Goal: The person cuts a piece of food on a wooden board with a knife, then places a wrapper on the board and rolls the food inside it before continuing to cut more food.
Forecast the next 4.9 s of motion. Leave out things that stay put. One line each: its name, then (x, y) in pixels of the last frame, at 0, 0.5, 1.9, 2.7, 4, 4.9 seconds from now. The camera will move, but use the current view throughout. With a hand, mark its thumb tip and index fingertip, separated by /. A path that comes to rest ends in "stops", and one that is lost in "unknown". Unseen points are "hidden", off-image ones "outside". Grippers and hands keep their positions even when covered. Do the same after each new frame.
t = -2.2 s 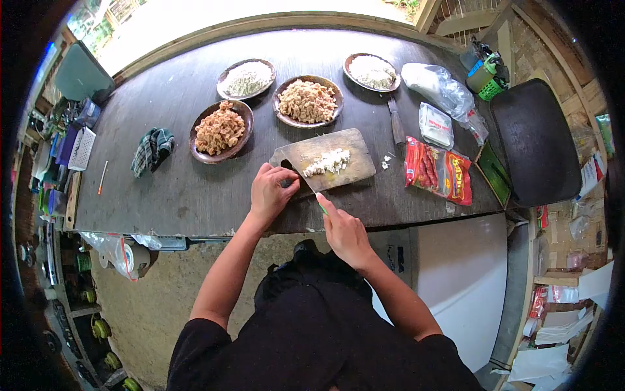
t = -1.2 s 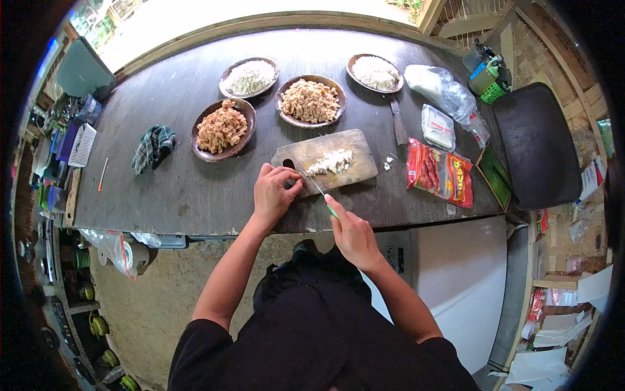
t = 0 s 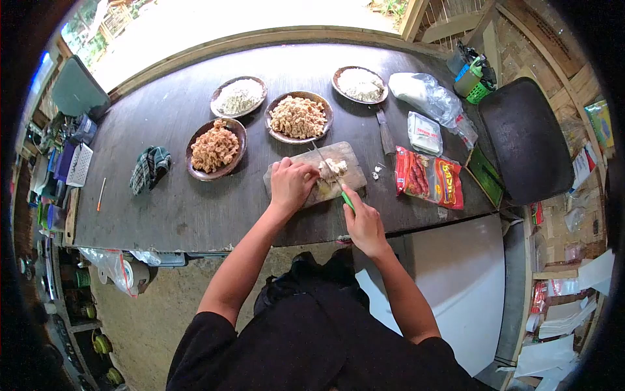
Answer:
green-handled kitchen knife: (338, 182) (349, 182) (388, 186) stops
thin pale dough wrapper sheet: hidden hidden hidden hidden (425, 147) (437, 140)
left hand: (318, 178)/(314, 174) (320, 176)/(317, 173) (420, 154)/(421, 152) (417, 146)/(418, 142) (417, 145)/(417, 142) (437, 123)/(435, 123)
right hand: (345, 206)/(345, 183) (359, 206)/(361, 186) (436, 155)/(435, 149) (432, 149)/(430, 142) (430, 148)/(429, 142) (442, 137)/(443, 133)

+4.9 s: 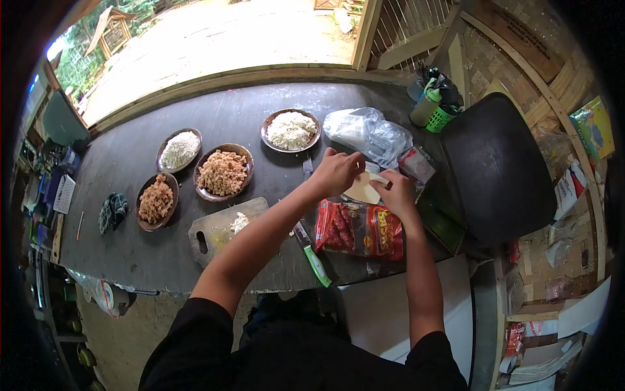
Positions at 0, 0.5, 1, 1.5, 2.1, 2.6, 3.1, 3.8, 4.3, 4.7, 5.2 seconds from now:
thin pale dough wrapper sheet: (363, 189) (288, 224) (214, 253) (221, 246) stops
left hand: (359, 170)/(359, 169) (279, 214)/(277, 208) (205, 240)/(204, 237) (209, 235)/(209, 229) (209, 227)/(211, 224) (206, 231)/(210, 229) (209, 231)/(209, 231) (212, 227)/(215, 222) (213, 228)/(212, 226) (210, 233)/(210, 232) (208, 232)/(213, 226)
right hand: (371, 183)/(375, 178) (292, 211)/(293, 206) (218, 242)/(216, 231) (224, 231)/(222, 225) (227, 223)/(226, 221) (229, 229)/(229, 227) (223, 227)/(226, 225) (227, 225)/(225, 223) (226, 227)/(224, 225) (228, 233)/(230, 232) (229, 228)/(226, 227)

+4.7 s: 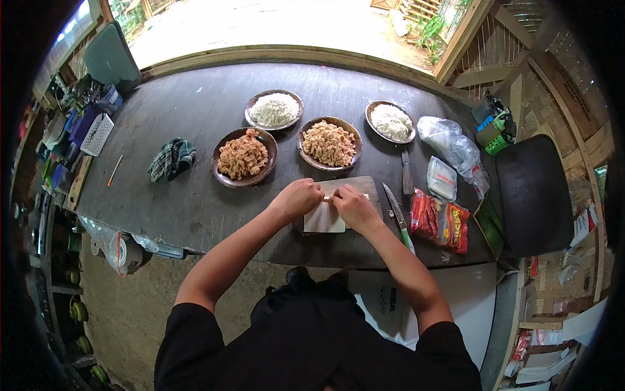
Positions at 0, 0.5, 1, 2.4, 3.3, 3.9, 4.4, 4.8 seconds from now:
left hand: (314, 201)/(312, 200) (314, 200)/(320, 194) (313, 203)/(313, 199) (317, 210)/(315, 207) (319, 215)/(313, 213) (319, 215)/(319, 212) (323, 222)/(321, 219) (324, 222)/(320, 219)
right hand: (336, 204)/(336, 203) (337, 200)/(332, 197) (339, 202)/(336, 202) (338, 210)/(335, 206) (340, 216)/(337, 213) (340, 219)/(336, 216) stops

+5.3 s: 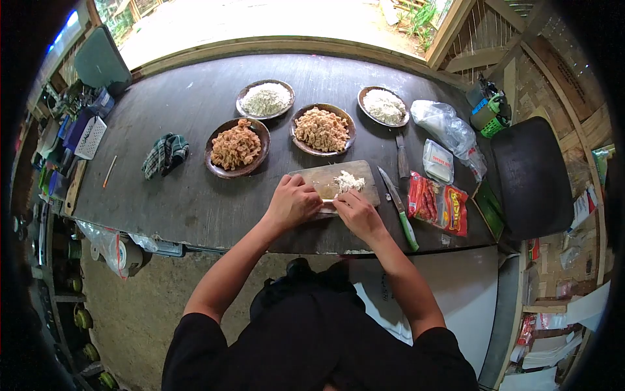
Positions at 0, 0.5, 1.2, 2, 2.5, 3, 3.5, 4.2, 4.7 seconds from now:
green-handled kitchen knife: (399, 207) (399, 207) (399, 207) (403, 204) (401, 202) (363, 215) (370, 212) (364, 218) (359, 214)
thin pale dough wrapper sheet: (327, 205) (328, 207) (334, 209) (335, 204) (331, 200) (321, 195) (327, 191) stops
left hand: (318, 206)/(315, 202) (319, 206)/(317, 204) (328, 213)/(325, 209) (342, 209)/(336, 207) (338, 204)/(333, 202) (327, 198)/(324, 195) (332, 196)/(329, 193) stops
right hand: (339, 209)/(336, 204) (340, 207)/(337, 202) (344, 212)/(343, 205) (394, 220)/(402, 205) (400, 218)/(402, 204) (365, 231)/(362, 215) (373, 230)/(371, 210) (368, 242)/(365, 220) (362, 240)/(358, 218)

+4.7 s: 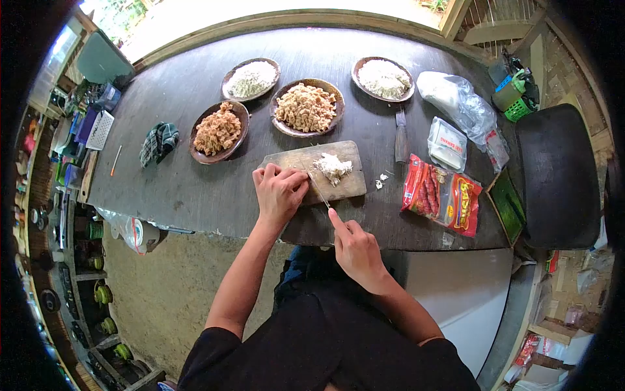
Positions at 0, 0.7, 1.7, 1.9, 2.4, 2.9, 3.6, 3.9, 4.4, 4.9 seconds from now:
right hand: (338, 234)/(333, 209) (334, 231)/(330, 205) (337, 229)/(333, 204) (335, 231)/(331, 206) (337, 230)/(333, 205) (335, 228)/(331, 203) (334, 231)/(330, 206) (333, 222)/(328, 198) stops

